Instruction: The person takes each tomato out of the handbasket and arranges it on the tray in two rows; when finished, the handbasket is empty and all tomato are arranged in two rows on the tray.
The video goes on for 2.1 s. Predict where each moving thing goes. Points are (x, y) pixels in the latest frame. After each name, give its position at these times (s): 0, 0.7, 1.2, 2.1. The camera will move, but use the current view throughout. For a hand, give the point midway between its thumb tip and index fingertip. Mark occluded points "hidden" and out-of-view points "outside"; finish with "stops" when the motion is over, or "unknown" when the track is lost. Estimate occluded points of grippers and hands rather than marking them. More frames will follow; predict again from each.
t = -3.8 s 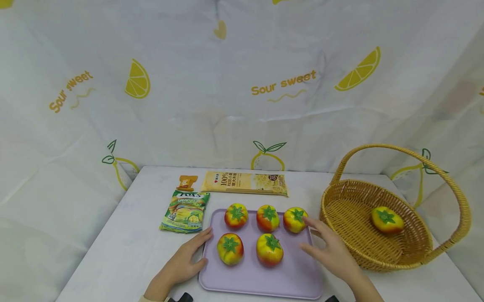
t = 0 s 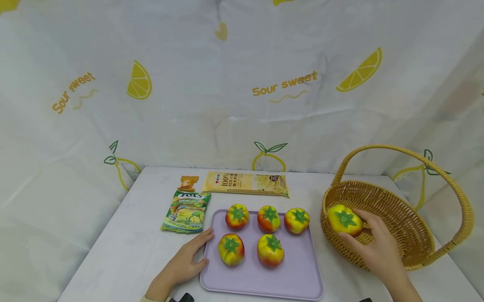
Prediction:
yellow-red tomato with green top: (345, 221) (308, 251) (303, 255) (303, 255)
right hand: (353, 224) (315, 251) (309, 256) (311, 255)

